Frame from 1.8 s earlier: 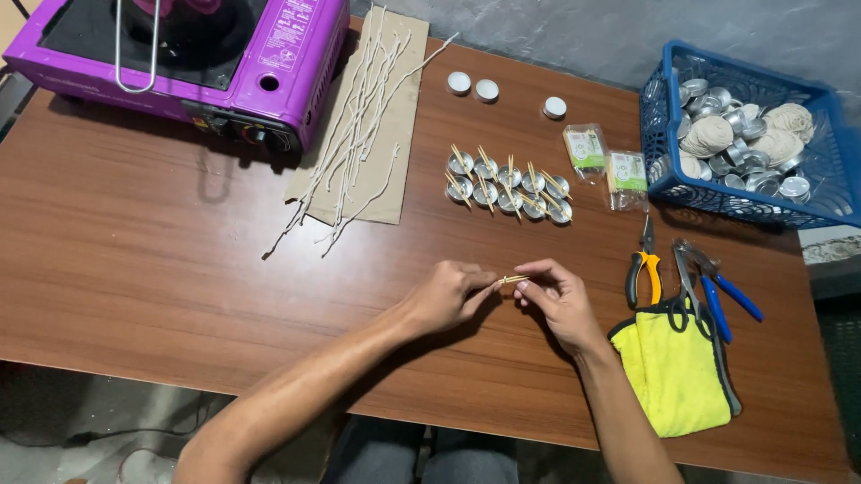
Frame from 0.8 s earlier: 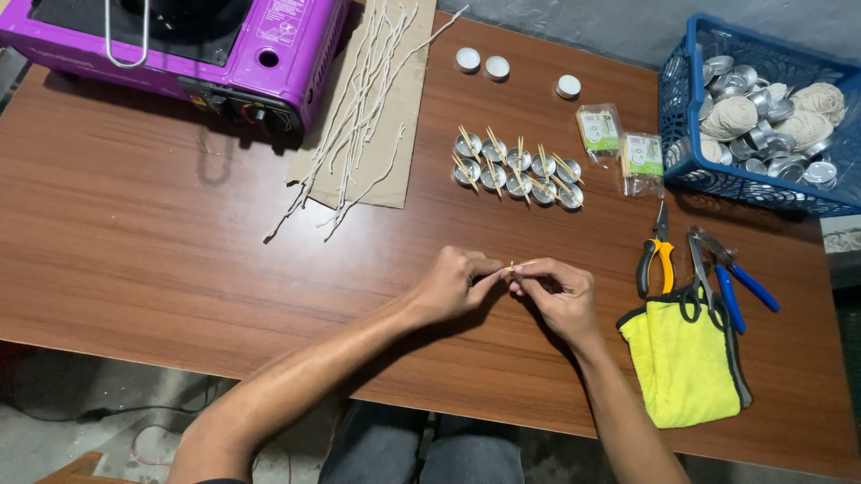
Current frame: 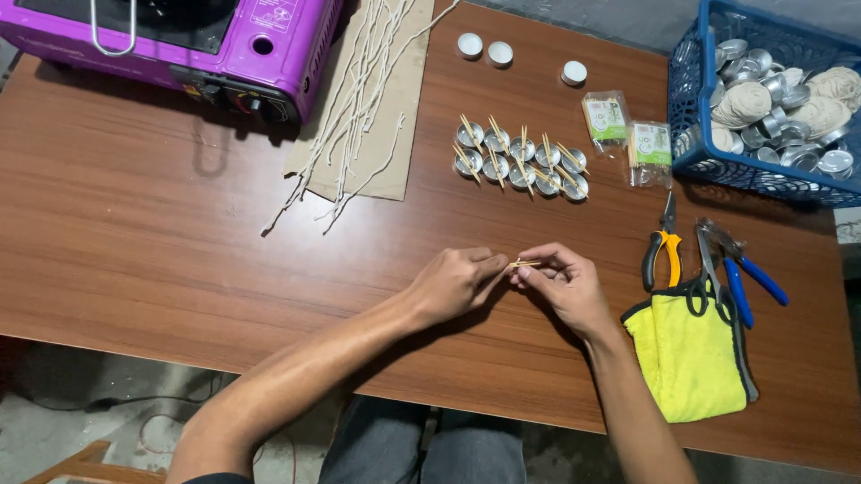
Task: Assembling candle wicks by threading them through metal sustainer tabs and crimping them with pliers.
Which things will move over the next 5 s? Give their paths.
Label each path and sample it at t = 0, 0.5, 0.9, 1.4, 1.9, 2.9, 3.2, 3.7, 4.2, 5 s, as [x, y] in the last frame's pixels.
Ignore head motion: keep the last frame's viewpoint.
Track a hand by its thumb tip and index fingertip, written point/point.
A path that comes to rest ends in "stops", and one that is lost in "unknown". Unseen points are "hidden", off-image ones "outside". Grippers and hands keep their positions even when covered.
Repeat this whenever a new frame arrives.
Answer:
toothpick pair with wick: [521, 263] [518, 267] [521, 267] [523, 256] [518, 254] [526, 263] [520, 259] [530, 285] [523, 273] [519, 260]
coil of thin wire: [722, 238] [722, 238] [722, 238] [722, 238] [722, 238] [722, 238] [700, 231] [700, 230] [672, 210] [629, 206]
left hand: [503, 276]/[507, 277] [503, 277]/[523, 267] [508, 274]/[522, 269] [491, 263]/[504, 255] [496, 261]/[505, 252] [504, 266]/[510, 261] [501, 259]/[505, 257] [507, 281]/[514, 278] [505, 271]/[508, 269] [495, 263]/[503, 257]
right hand: [519, 271]/[520, 255] [519, 273]/[521, 258] [518, 274]/[521, 267] [526, 266]/[539, 243] [526, 271]/[522, 267] [521, 274]/[519, 273] [524, 272]/[519, 271] [536, 271]/[532, 271] [537, 268]/[532, 267] [527, 293]/[517, 289]

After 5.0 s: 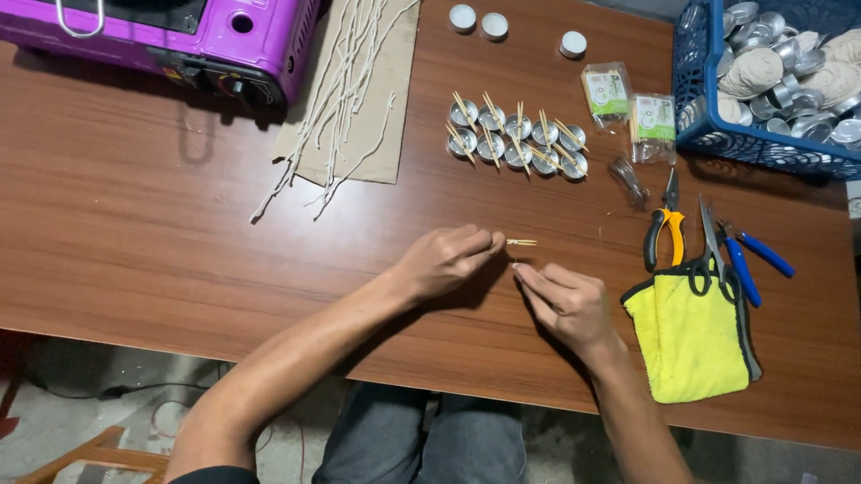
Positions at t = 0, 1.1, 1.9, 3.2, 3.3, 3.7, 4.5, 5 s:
toothpick pair with wick: [515, 242] [522, 257] [523, 254] [522, 279] [520, 275] [518, 259] stops
blue-handled cutters: [745, 247] [745, 247] [745, 247] [745, 247] [745, 247] [745, 247] [743, 248] [698, 295]
left hand: [491, 246]/[499, 239] [502, 259]/[509, 251] [510, 260]/[518, 260] [505, 278]/[519, 279] [504, 275]/[519, 274] [504, 263]/[513, 263] [507, 265]/[512, 262] [508, 270]/[514, 267]
right hand: [524, 276]/[514, 272] [532, 260]/[524, 255] [527, 255]/[525, 249] [528, 267]/[528, 270] [525, 267]/[524, 271] [638, 251]/[635, 231] [740, 276]/[748, 261] [719, 300]/[675, 298]

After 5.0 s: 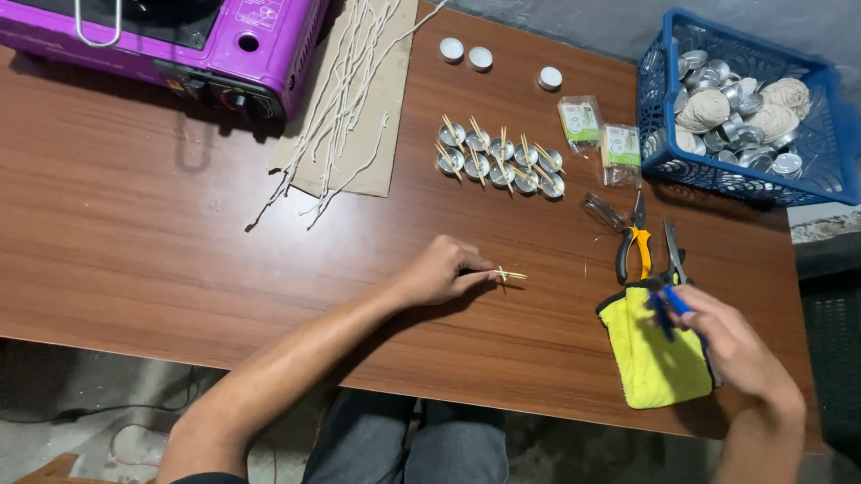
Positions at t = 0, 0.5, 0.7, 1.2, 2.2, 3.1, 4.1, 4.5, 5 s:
toothpick pair with wick: [506, 274] [503, 275] [502, 275] [504, 276] [501, 274] [500, 257] stops
coil of thin wire: [605, 212] [605, 212] [605, 212] [605, 212] [605, 212] [605, 212] [605, 212] [614, 203] [759, 238]
blue-handled cutters: [666, 304] [556, 285] [546, 279] [546, 276] [543, 275] [658, 276] [680, 292] stops
left hand: [495, 279]/[500, 277] [496, 280]/[500, 279] [495, 280]/[501, 279] [493, 281]/[500, 281] [493, 280]/[501, 279] [488, 264]/[492, 261] stops
right hand: [685, 309]/[647, 308] [562, 285]/[585, 313] [552, 280]/[566, 308] [550, 277]/[568, 301] [542, 282]/[568, 307] [647, 281]/[661, 294] [656, 268]/[667, 254] [619, 219]/[618, 199] [752, 254]/[766, 247]

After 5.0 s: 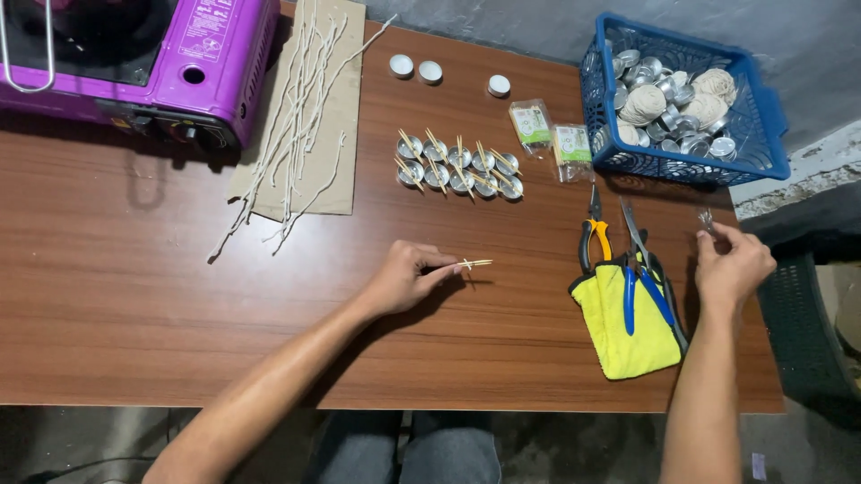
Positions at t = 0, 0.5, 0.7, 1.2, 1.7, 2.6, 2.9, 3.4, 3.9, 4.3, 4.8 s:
toothpick pair with wick: [472, 263] [471, 262] [470, 264] [465, 263] [464, 264] [470, 260] [468, 263] [470, 266] [469, 262] [466, 252] [464, 248]
left hand: [461, 272]/[466, 263] [460, 270]/[467, 267] [459, 271]/[465, 269] [459, 273]/[466, 272] [461, 272]/[468, 272] [458, 259]/[455, 274] [457, 260]/[448, 277] [464, 262]/[451, 279] [459, 258]/[451, 277] [449, 249]/[450, 267] [448, 247]/[448, 266]
right hand: [703, 234]/[714, 226] [686, 245]/[714, 219] [625, 233]/[621, 223] [475, 266]/[472, 258] [473, 267]/[470, 259] [475, 265]/[472, 257] [474, 261]/[469, 258] [475, 265]/[472, 270] [474, 258]/[469, 264] [579, 240]/[600, 243] [605, 229]/[610, 232]

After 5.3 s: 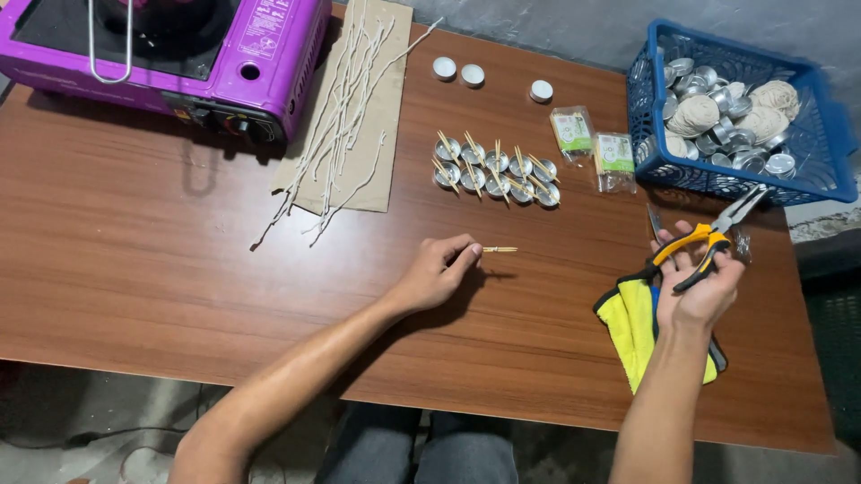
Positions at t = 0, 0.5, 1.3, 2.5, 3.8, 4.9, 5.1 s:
yellow and black needle-nose pliers: [709, 234] [674, 261] [584, 298] [507, 302] [502, 304] [505, 302] [513, 304]
right hand: [718, 255]/[696, 234] [689, 275]/[672, 279] [595, 311]/[580, 327] [521, 310]/[521, 328] [516, 312]/[498, 318] [518, 309]/[502, 318] [528, 312]/[513, 318]

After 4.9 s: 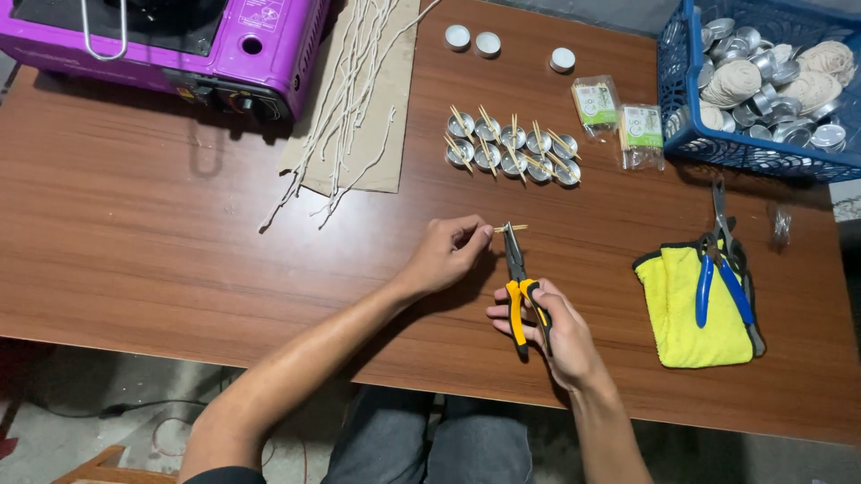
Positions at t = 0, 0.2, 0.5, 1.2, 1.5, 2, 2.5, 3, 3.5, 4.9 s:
toothpick pair with wick: [507, 229] [507, 230] [508, 233] [505, 236] [506, 240] [508, 244] [508, 246] stops
yellow and black needle-nose pliers: [521, 285] [529, 287] [572, 275] [583, 250] [571, 256] [565, 258] [562, 261] [563, 262] [565, 265] [572, 261]
left hand: [490, 230]/[485, 253] [488, 230]/[486, 253] [488, 231]/[486, 254] [486, 231]/[481, 252] [490, 235]/[482, 258] [490, 239]/[485, 260] [493, 241]/[486, 262] [493, 243]/[488, 262] [495, 246]/[490, 267] [495, 244]/[493, 270]
right hand: [534, 292]/[516, 301] [545, 295]/[528, 301] [589, 278]/[573, 289] [566, 272]/[593, 265] [557, 276]/[584, 270] [552, 277]/[577, 273] [551, 280]/[575, 275] [553, 281]/[577, 279] [545, 287]/[573, 248] [556, 268]/[579, 242]

